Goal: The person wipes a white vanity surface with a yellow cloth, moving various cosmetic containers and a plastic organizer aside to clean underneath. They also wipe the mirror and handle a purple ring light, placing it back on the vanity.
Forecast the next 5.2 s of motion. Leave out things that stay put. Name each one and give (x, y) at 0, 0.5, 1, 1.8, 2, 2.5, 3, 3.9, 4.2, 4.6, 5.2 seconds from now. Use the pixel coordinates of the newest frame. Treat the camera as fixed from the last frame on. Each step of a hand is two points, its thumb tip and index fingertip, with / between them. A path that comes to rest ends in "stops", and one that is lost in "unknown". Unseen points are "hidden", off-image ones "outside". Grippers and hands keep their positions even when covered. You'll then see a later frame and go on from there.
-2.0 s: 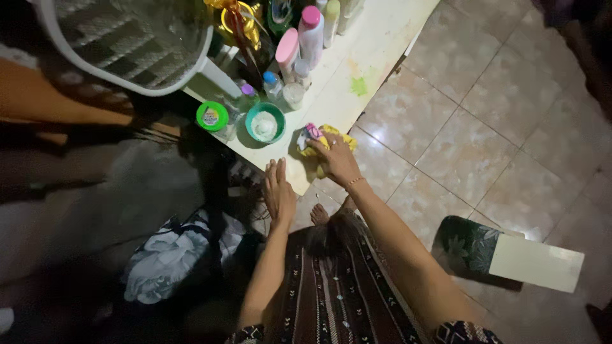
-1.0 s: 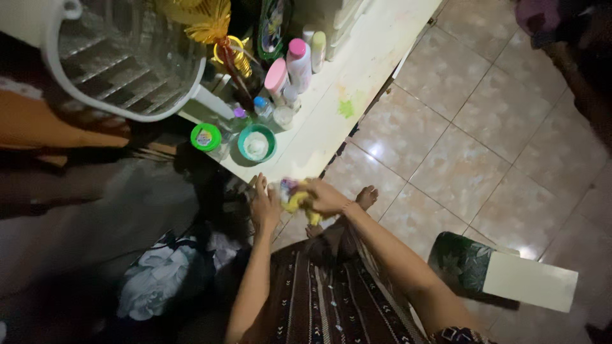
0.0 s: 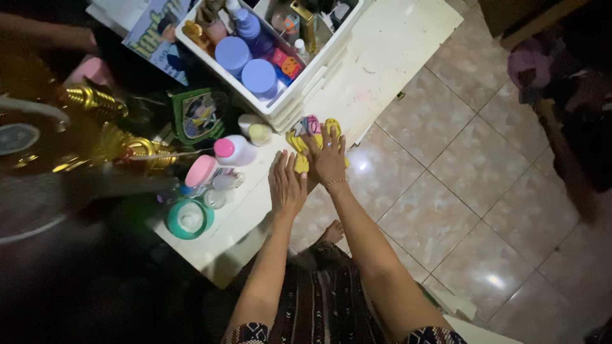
yellow cloth with pink print: (314, 139) (386, 92) (349, 93) (340, 99) (334, 105) (319, 97) (317, 80) (379, 92) (389, 85) (353, 126) outside
left hand: (305, 174)/(290, 154) (323, 176)/(308, 143) (313, 176)/(308, 147) (320, 177)/(306, 145) (317, 181)/(305, 148) (301, 175)/(297, 160) (321, 179)/(299, 149) (329, 179)/(312, 148) (329, 183)/(312, 152) (345, 167)/(342, 149) outside
right hand: (305, 151)/(304, 133) (369, 119)/(383, 96) (333, 106)/(331, 87) (332, 114)/(334, 95) (323, 121)/(320, 103) (316, 115)/(316, 90) (315, 95)/(315, 75) (363, 122)/(370, 90) (375, 116)/(387, 84) (349, 120)/(349, 108) outside

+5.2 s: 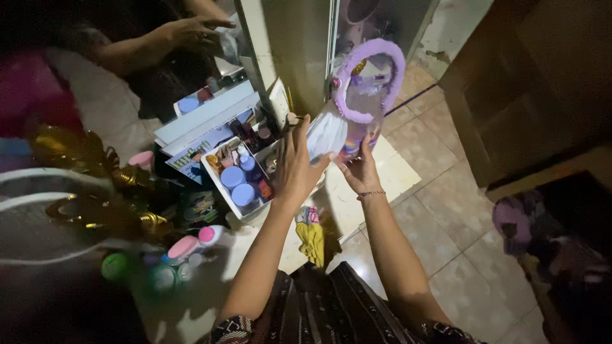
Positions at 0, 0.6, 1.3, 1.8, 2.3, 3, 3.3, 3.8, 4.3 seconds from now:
fuzzy purple headband: (369, 80) (369, 80) (365, 57) (351, 79) (357, 105) (368, 129) (360, 146) (359, 166) (342, 114)
clear plastic bag of colorful hair ties: (361, 122) (416, 70) (376, 85) (373, 77) (363, 61) (356, 56) (364, 62) (361, 41) (361, 41)
pale blue face mask: (326, 134) (352, 104) hidden hidden hidden hidden hidden hidden hidden
left hand: (329, 154)/(305, 113) (352, 115)/(343, 102) (341, 97)/(327, 92) (327, 83)/(324, 81) (333, 109)/(327, 109) (343, 124)/(338, 117) (334, 142)/(321, 121) (336, 162)/(337, 158) (316, 124)/(316, 119)
right hand: (369, 137)/(350, 136) (428, 84)/(411, 82) (375, 117)/(367, 119) (358, 111)/(350, 114) (376, 83)/(383, 71) (374, 62)/(365, 74) (380, 66)/(373, 81) (403, 87)/(397, 85) (373, 122)/(368, 104)

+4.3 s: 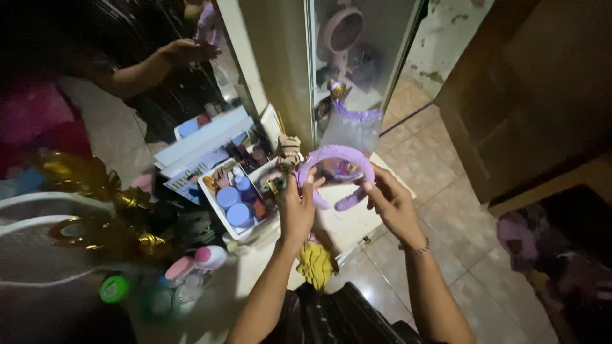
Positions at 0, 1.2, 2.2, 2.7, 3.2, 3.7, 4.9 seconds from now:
yellow cloth with pink print: (315, 262) (315, 262) (315, 262) (315, 262) (322, 230) (369, 213) (407, 163)
fuzzy purple headband: (336, 172) (345, 56) (343, 67) (342, 79) (381, 58) stops
left hand: (309, 178)/(310, 172) (318, 94)/(311, 67) (330, 87)/(329, 60) (335, 89)/(336, 63) (299, 184)/(294, 172) (305, 216)/(303, 205) (306, 207)/(305, 199)
right hand: (365, 184)/(362, 165) (379, 53)/(377, 27) (360, 74)/(354, 52) (366, 79)/(363, 61) (319, 244)/(319, 224) (370, 242)/(362, 227) (400, 170)/(406, 153)

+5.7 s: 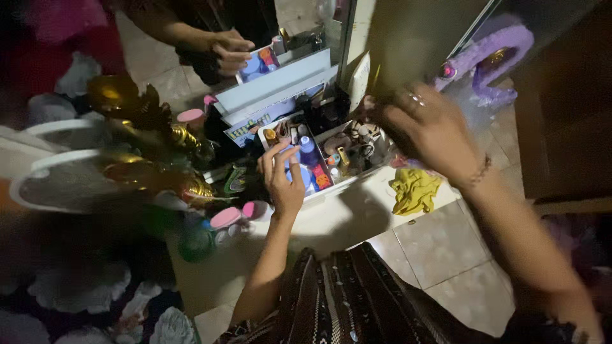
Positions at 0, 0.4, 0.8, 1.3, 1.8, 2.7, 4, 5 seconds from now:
flat cream packet with yellow edge: (360, 81) (346, 77) (352, 77) (353, 77) (354, 71) (377, 97) stops
left hand: (293, 158)/(295, 149) (292, 152)/(293, 141) (295, 151)/(296, 141) (293, 150)/(295, 140) (291, 147)/(291, 136) (279, 149)/(276, 138) (334, 204)/(339, 193) (300, 190)/(301, 180)
right hand: (397, 127)/(393, 113) (350, 71)/(356, 59) (356, 68)/(361, 61) (359, 64)/(364, 58) (357, 48)/(364, 39) (351, 134)/(349, 125) (349, 200)/(353, 187) (357, 210)/(361, 203)

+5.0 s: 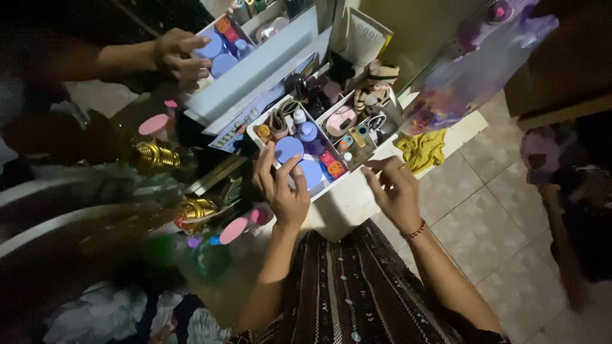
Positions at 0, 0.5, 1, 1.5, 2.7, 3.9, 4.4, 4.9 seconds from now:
small metallic hair clip: hidden hidden hidden hidden hidden (318, 174) (311, 170) (274, 135)
left hand: (299, 168)/(297, 157) (315, 177)/(297, 159) (291, 175)/(272, 149) (283, 171)/(269, 147) (283, 172)/(274, 148) (318, 186)/(316, 171) (297, 179)/(293, 165) (258, 154)/(258, 136)
right hand: (363, 172)/(366, 164) (340, 171)/(342, 161) (304, 186)/(311, 158) (288, 168)/(283, 144) (288, 135)/(293, 115) (336, 179)/(335, 165) (322, 178)/(319, 156) (278, 137)/(278, 121)

